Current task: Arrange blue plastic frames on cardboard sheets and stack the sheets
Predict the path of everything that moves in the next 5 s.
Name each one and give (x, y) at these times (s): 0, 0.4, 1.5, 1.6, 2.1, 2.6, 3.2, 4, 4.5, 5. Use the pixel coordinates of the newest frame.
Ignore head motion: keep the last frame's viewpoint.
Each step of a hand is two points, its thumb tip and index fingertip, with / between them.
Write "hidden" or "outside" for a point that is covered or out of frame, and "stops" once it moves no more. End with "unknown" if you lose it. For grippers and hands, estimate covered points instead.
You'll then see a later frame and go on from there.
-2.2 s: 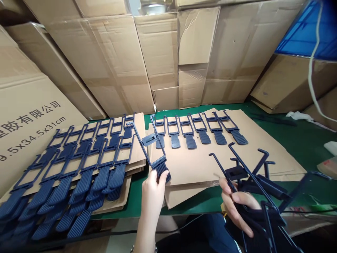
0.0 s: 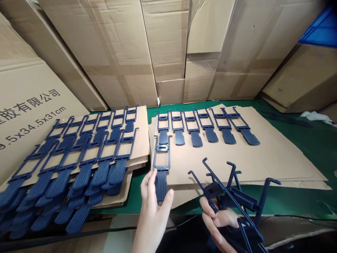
blue plastic frame: hidden hidden hidden hidden (205, 168) (188, 177) (187, 163) (192, 162) (188, 164) (189, 166)
bunch of blue plastic frames: (237, 207) (233, 205) (246, 199) (264, 200) (234, 168) (235, 170) (247, 167) (244, 166) (245, 168) (245, 170)
left hand: (167, 188)/(156, 170) (167, 185)/(156, 168) (165, 194)/(165, 175) (180, 200)/(184, 183) (205, 188)/(197, 169) (189, 182)/(187, 176) (187, 180)/(190, 176) (195, 177)/(192, 172) (197, 177)/(194, 177) (199, 174)/(194, 174)
right hand: (215, 219)/(214, 216) (211, 213)/(211, 211) (222, 204)/(220, 202) (226, 193)/(226, 192) (211, 145)/(208, 145) (221, 140)/(214, 137) (232, 146)/(222, 141) (225, 147)/(217, 145) (228, 148)/(221, 147) (228, 149)/(223, 148)

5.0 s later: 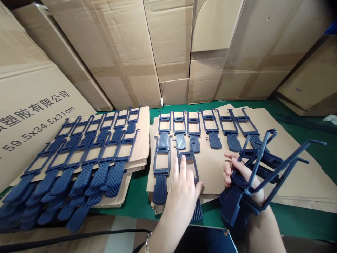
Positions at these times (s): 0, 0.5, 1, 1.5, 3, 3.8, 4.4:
blue plastic frame: (189, 172) (183, 170) (183, 169) (181, 170) (180, 173) stops
bunch of blue plastic frames: (250, 183) (251, 181) (249, 182) (248, 185) (201, 170) (180, 147) (165, 154)
left hand: (199, 181)/(193, 182) (194, 176)/(189, 179) (194, 174)/(188, 175) (191, 170)/(192, 154) (219, 204)/(197, 164) (187, 172)/(180, 155) (175, 171)/(173, 161)
right hand: (231, 158)/(226, 155) (231, 158)/(225, 156) (230, 159)/(224, 156) (229, 159)/(223, 155) (200, 160)/(198, 148) (178, 173)/(189, 147) (209, 164)/(247, 146)

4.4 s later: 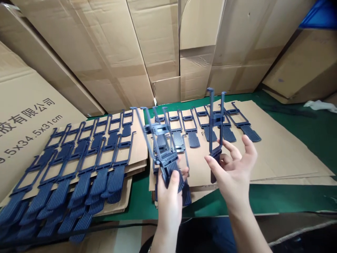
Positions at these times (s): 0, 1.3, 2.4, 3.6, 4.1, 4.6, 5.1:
blue plastic frame: (216, 144) (205, 165) (202, 166) stops
blue plastic frame: hidden hidden hidden (228, 161) (224, 164) (222, 165) (225, 166)
bunch of blue plastic frames: (164, 153) (149, 152) (176, 159) (160, 149) (163, 154) (170, 159) (173, 161)
left hand: (176, 168)/(173, 159) (161, 170)/(159, 162) (172, 175)/(185, 170) (163, 169)/(174, 164) (154, 174)/(176, 172) (158, 179)/(183, 182) (166, 182)/(184, 181)
right hand: (208, 158)/(241, 137) (204, 174)/(211, 148) (205, 163)/(205, 145) (226, 170)/(237, 151) (224, 170)/(229, 153) (219, 168)/(223, 152) (231, 150)/(234, 139)

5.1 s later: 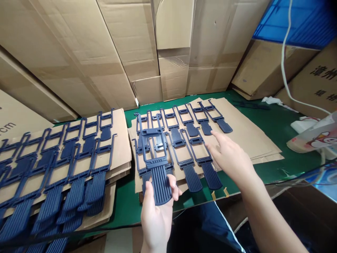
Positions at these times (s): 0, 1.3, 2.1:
bunch of blue plastic frames: (156, 159) (161, 153) (161, 161)
left hand: (150, 181)/(167, 177) (179, 175)/(160, 161) (176, 183)/(158, 168)
right hand: (209, 142)/(211, 132) (217, 126)/(217, 117) (223, 125)/(226, 118)

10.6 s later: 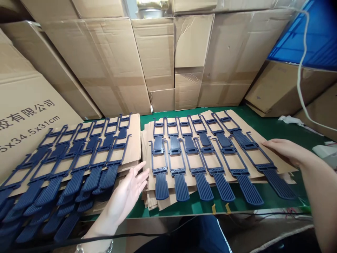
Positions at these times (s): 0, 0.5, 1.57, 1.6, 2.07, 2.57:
flat cardboard sheet: (213, 149) (214, 145) (173, 127) (170, 127) (96, 139) (76, 154)
left hand: (131, 167)/(143, 162) (155, 159)/(159, 151) (109, 148)/(114, 139) (103, 148)/(109, 139) (0, 179)/(15, 162) outside
right hand: (258, 141)/(259, 146) (263, 142)/(259, 140) (223, 123)/(219, 118) (219, 122)/(215, 117) (154, 128)/(150, 123) (131, 140)/(130, 136)

